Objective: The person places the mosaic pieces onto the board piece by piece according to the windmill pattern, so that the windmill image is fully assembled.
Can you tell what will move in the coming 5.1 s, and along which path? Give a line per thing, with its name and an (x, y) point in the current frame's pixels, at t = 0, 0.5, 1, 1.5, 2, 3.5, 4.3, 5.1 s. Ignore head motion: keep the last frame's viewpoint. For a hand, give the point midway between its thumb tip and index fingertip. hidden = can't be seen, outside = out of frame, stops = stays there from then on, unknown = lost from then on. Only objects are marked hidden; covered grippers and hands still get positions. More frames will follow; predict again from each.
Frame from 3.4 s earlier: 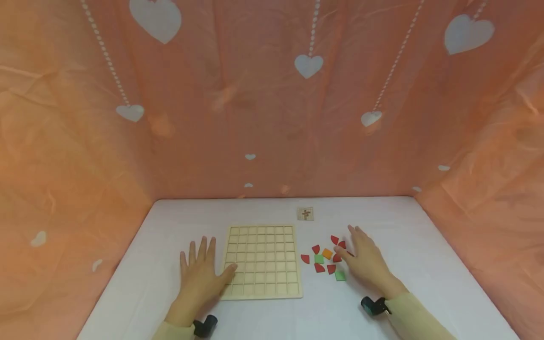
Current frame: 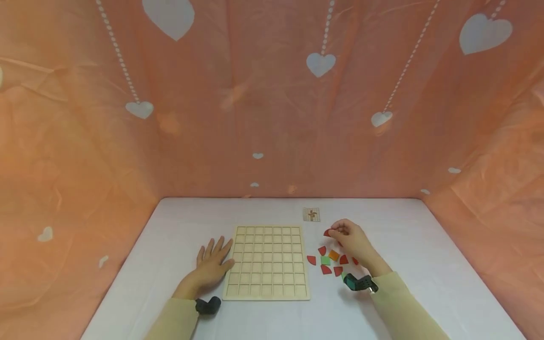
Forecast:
red quarter-circle mosaic piece: (328, 232) (283, 239) (268, 238) stops
right hand: (326, 232) (280, 236) (265, 235) (265, 239) (266, 238) (341, 256) (350, 260) (354, 262)

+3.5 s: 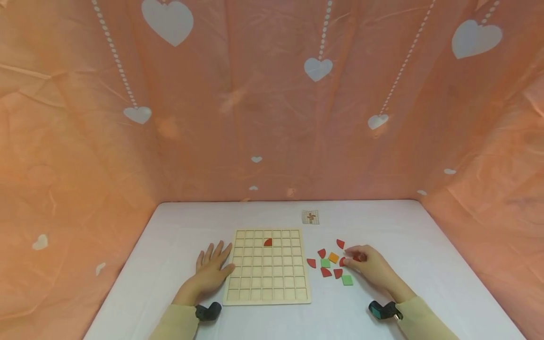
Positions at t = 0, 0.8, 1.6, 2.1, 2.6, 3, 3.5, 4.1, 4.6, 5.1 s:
red quarter-circle mosaic piece: (359, 259) (358, 260) (357, 260) (354, 260) (336, 247) (288, 248) (267, 248) stops
right hand: (340, 257) (349, 261) (354, 264) (353, 263) (334, 250) (288, 249) (266, 249) (265, 250) (266, 248) (284, 242)

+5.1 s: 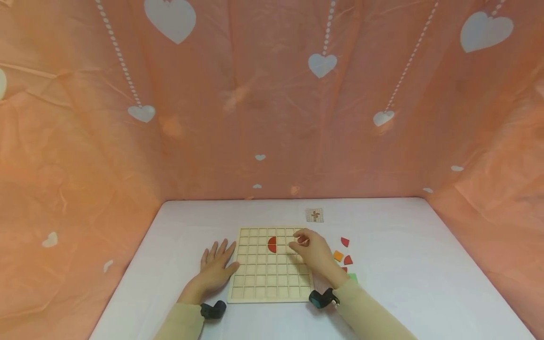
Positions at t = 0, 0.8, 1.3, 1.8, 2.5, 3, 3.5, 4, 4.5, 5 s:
red quarter-circle mosaic piece: (348, 260) (348, 260) (348, 257) (348, 258) (349, 257) (348, 260) (342, 245) (301, 242) (287, 249) (285, 247)
right hand: (288, 241) (334, 248) (343, 256) (343, 258) (344, 259) (346, 260) (340, 246) (300, 241) (285, 247) (283, 245)

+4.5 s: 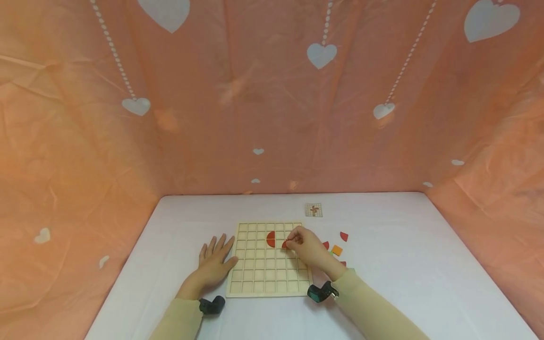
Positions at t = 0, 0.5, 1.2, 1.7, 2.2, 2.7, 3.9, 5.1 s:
right hand: (284, 242) (281, 241) (278, 242) (276, 244) (278, 243) (309, 233) (321, 246) (319, 246)

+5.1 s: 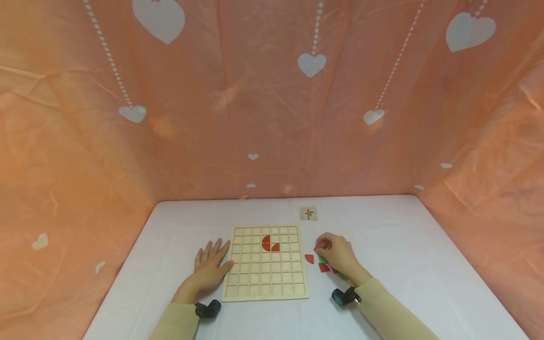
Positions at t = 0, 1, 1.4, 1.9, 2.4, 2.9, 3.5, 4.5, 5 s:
red quarter-circle mosaic piece: (318, 248) (298, 242) (286, 245) stops
right hand: (313, 248) (294, 243) (283, 244) (282, 245) (280, 247) (281, 248) (289, 239) (323, 251) (328, 259)

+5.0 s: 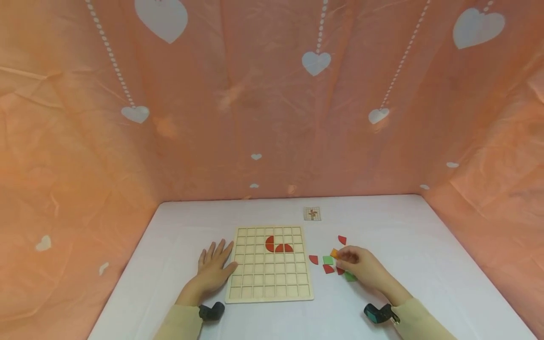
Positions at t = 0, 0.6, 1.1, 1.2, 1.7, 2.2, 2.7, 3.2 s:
red quarter-circle mosaic piece: (340, 271) (339, 269) (340, 268) (340, 268) (342, 267) (335, 264) (298, 256) (268, 253)
right hand: (333, 260) (334, 267) (335, 270) (335, 270) (336, 271) (332, 264) (296, 256) (268, 253)

